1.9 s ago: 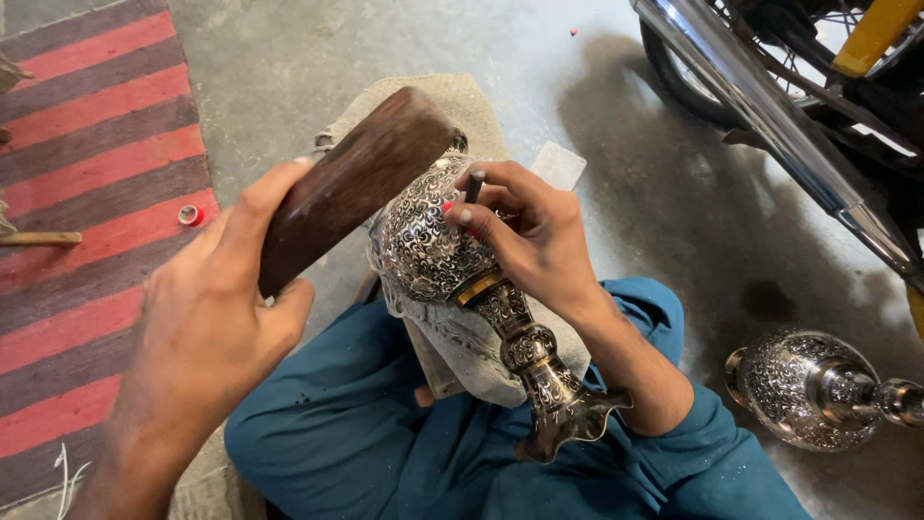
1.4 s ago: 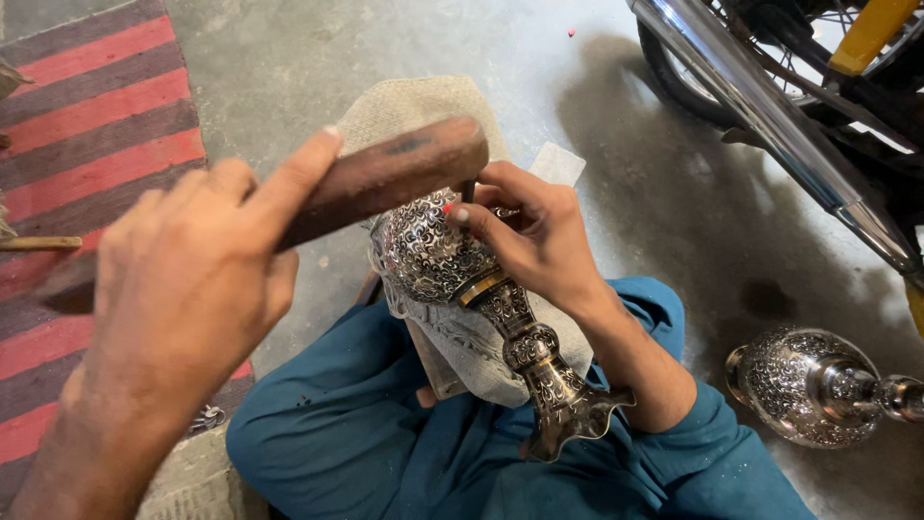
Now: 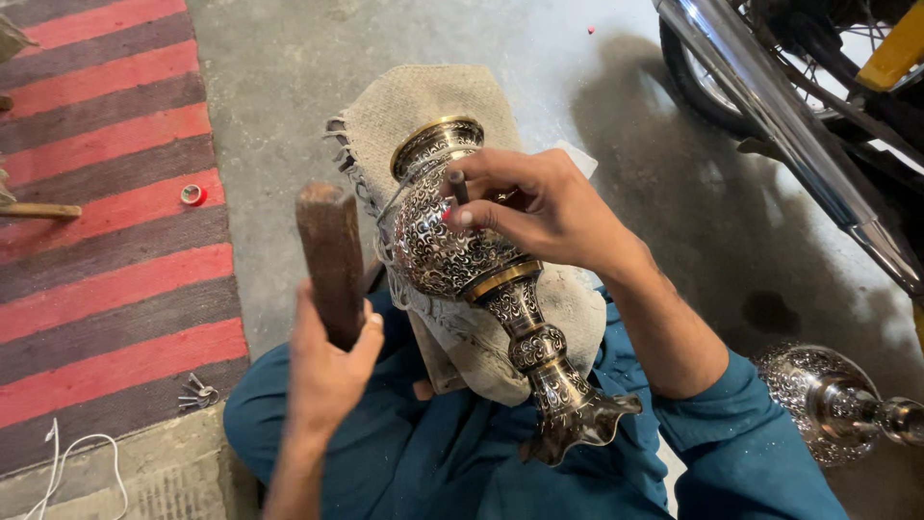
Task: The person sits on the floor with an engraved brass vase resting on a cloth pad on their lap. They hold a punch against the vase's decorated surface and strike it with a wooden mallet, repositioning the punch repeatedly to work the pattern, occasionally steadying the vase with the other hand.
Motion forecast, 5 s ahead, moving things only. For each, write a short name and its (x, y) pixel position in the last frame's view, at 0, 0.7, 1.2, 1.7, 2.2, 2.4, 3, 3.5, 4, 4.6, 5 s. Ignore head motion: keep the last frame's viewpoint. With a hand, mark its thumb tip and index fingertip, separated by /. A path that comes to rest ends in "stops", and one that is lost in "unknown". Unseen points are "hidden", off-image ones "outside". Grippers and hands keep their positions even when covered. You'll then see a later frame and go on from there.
dark wooden mallet: (335, 282) (313, 218) (290, 200) (307, 218) (316, 213) (307, 209) (284, 199) (230, 213) (321, 221) (315, 233) (286, 197)
left hand: (373, 318)/(344, 288) (308, 263)/(295, 151) (290, 247)/(283, 146) (319, 273)/(282, 191) (305, 254)/(295, 151) (298, 247)/(295, 152) (299, 244)/(264, 153) (304, 276)/(252, 217) (291, 262)/(319, 150) (320, 294)/(285, 196) (310, 262)/(269, 155)
right hand: (457, 219)/(444, 179) (457, 217)/(440, 178) (456, 217)/(439, 175) (453, 213)/(437, 170) (451, 216)/(436, 174) (451, 216)/(433, 173) (451, 210)/(430, 165) (470, 207)/(451, 167) (466, 218)/(460, 184) (472, 208)/(459, 172) (470, 213)/(459, 169)

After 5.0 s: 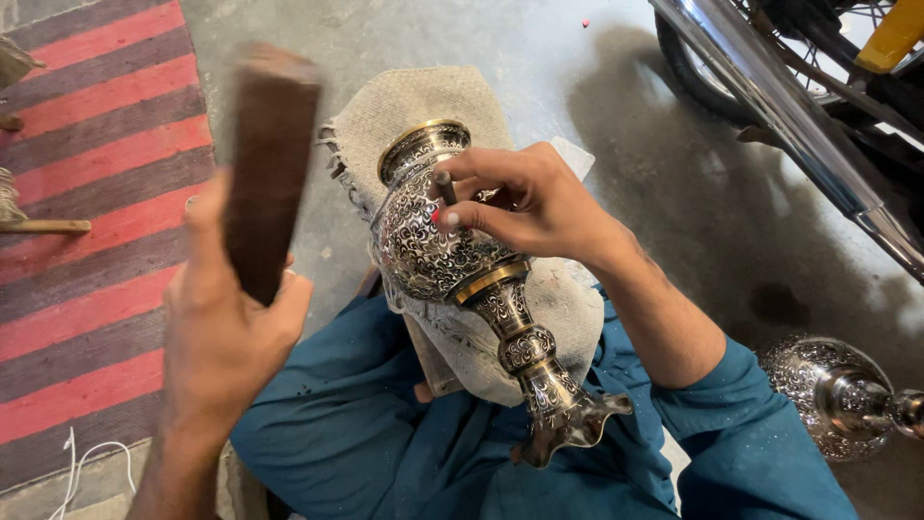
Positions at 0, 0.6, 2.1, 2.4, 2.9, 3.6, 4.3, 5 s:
dark wooden mallet: (263, 209) (273, 202) (316, 370) (361, 390) (360, 374) (351, 343) (359, 315) (342, 318)
metal punch with red tape: (448, 192) (444, 192) (522, 171) (484, 208) (470, 235) (465, 239) (466, 244) (461, 230)
left hand: (291, 272)/(243, 170) (289, 263)/(272, 165) (391, 368)/(347, 343) (433, 366)/(402, 354) (414, 394)/(383, 379) (373, 374)/(312, 332) (329, 357)/(318, 293) (355, 355)/(306, 300)
right hand: (449, 218)/(435, 175) (447, 217)/(428, 178) (516, 197)/(505, 159) (483, 235)/(474, 214) (477, 258)/(451, 228) (479, 257)/(451, 227) (479, 259)/(457, 236) (474, 251)/(458, 233)

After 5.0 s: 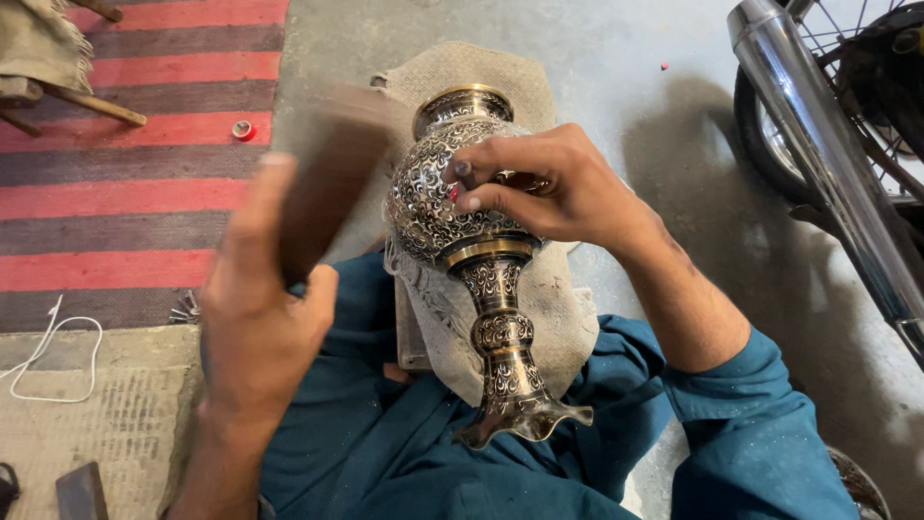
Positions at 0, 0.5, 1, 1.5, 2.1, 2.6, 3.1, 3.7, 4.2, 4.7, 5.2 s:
dark wooden mallet: (310, 214) (316, 216) (311, 240) (310, 210) (308, 168) (290, 127) (316, 168) (323, 190) (317, 184) (291, 166) (277, 178)
metal punch with red tape: (462, 178) (463, 184) (470, 160) (473, 166) (474, 161) (474, 160) (473, 161) (472, 164) (466, 166) stops
left hand: (316, 265)/(274, 169) (274, 229)/(291, 152) (331, 288)/(280, 210) (310, 272)/(268, 177) (292, 223)/(290, 84) (301, 199)/(265, 78) (301, 235)/(284, 118) (295, 240)/(296, 135) (290, 221)/(269, 118) (298, 225)/(239, 111) (279, 218)/(271, 136)
right hand: (470, 204)/(459, 180) (470, 203)/(454, 176) (470, 182)/(459, 143) (467, 185)/(463, 153) (468, 184)/(459, 144) (467, 183)/(460, 151) (468, 182)/(460, 155) (467, 184)/(457, 155) (465, 185)/(455, 162) (459, 188)/(449, 156) (463, 195)/(452, 159)

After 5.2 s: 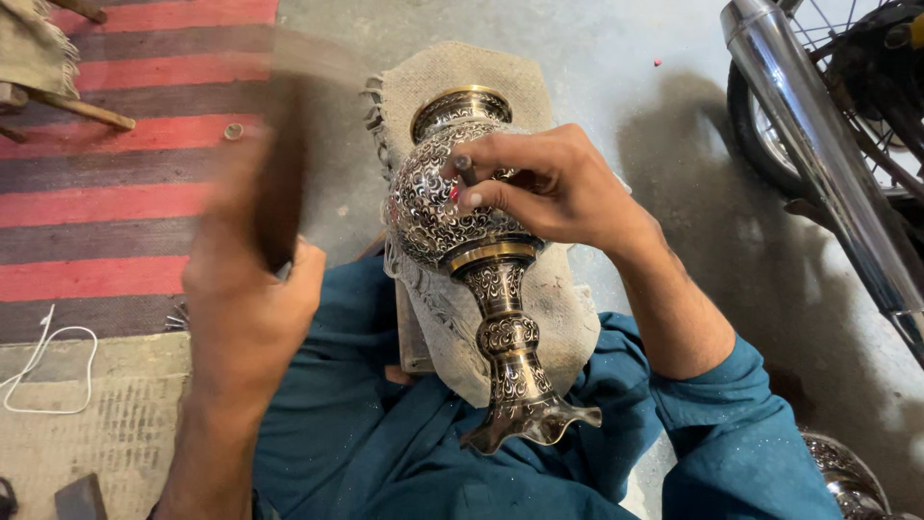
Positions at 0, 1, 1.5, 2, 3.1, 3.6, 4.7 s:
dark wooden mallet: (282, 188) (294, 198) (319, 202) (322, 208) (261, 211) (302, 217) (316, 212)
left hand: (284, 228)/(276, 146) (289, 229)/(268, 151) (315, 252)/(297, 161) (296, 233)/(293, 160) (318, 251)/(258, 192) (298, 257)/(266, 166) (310, 237)/(291, 157)

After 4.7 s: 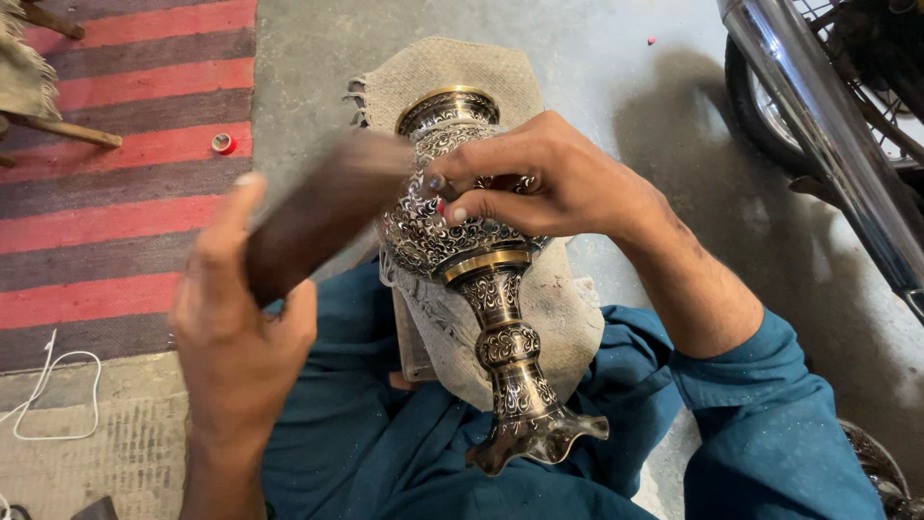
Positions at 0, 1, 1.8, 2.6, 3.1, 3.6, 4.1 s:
dark wooden mallet: (296, 238) (313, 222) (276, 216) (282, 117) (314, 100) (283, 115) (278, 96)
metal punch with red tape: (443, 191) (442, 188) (490, 151) stops
left hand: (293, 263)/(262, 185) (287, 265)/(275, 177) (301, 272)/(259, 207) (251, 155)/(305, 39) (285, 183)/(296, 40) (248, 145)/(305, 40) (248, 144)/(288, 9)
right hand: (456, 220)/(436, 193) (453, 213)/(422, 176) (476, 169)/(474, 139) (472, 169)/(473, 136) (475, 168)/(473, 136) (473, 167)/(468, 142) (472, 169)/(467, 144)

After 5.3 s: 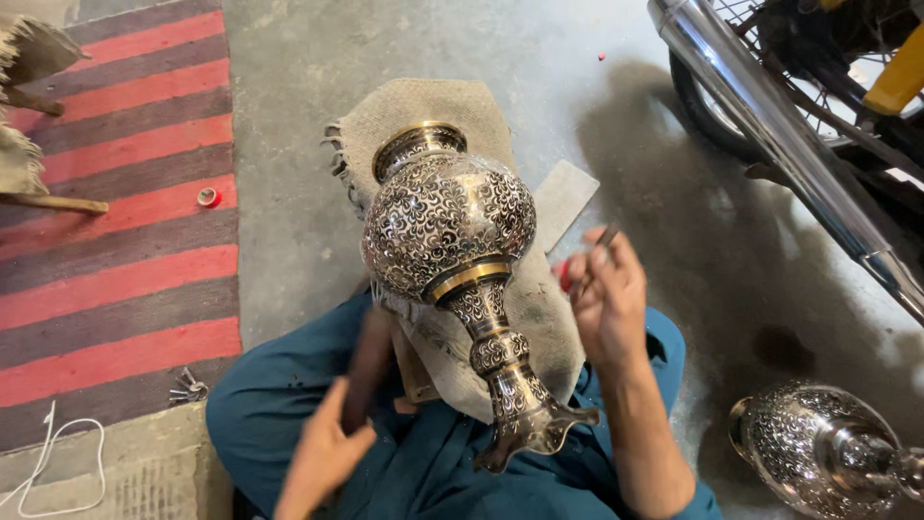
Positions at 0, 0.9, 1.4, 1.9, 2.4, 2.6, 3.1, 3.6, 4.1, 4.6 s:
dark wooden mallet: (361, 390) (360, 443) (360, 443) (381, 414) (308, 308) (313, 286) (337, 378) (377, 419) stops
metal punch with red tape: (592, 253) (554, 305) (482, 179) (433, 205) (428, 212) (426, 219) (559, 105) (539, 353) (580, 360) (535, 340)
left hand: (375, 412)/(349, 357) (555, 448)/(537, 419) (537, 459)/(530, 425) (398, 431)/(375, 399) (336, 344)/(292, 300) (297, 315)/(262, 244) (364, 410)/(336, 378) (534, 467)/(507, 400) (502, 431)/(507, 418) (508, 438)/(511, 423)
right hand: (598, 252)/(591, 236) (560, 310)/(554, 303) (480, 212)/(462, 166) (443, 227)/(413, 191) (435, 236)/(410, 206) (431, 240)/(401, 216) (553, 104)/(550, 85) (548, 339)/(537, 341) (593, 344)/(579, 352) (551, 339)/(542, 342)

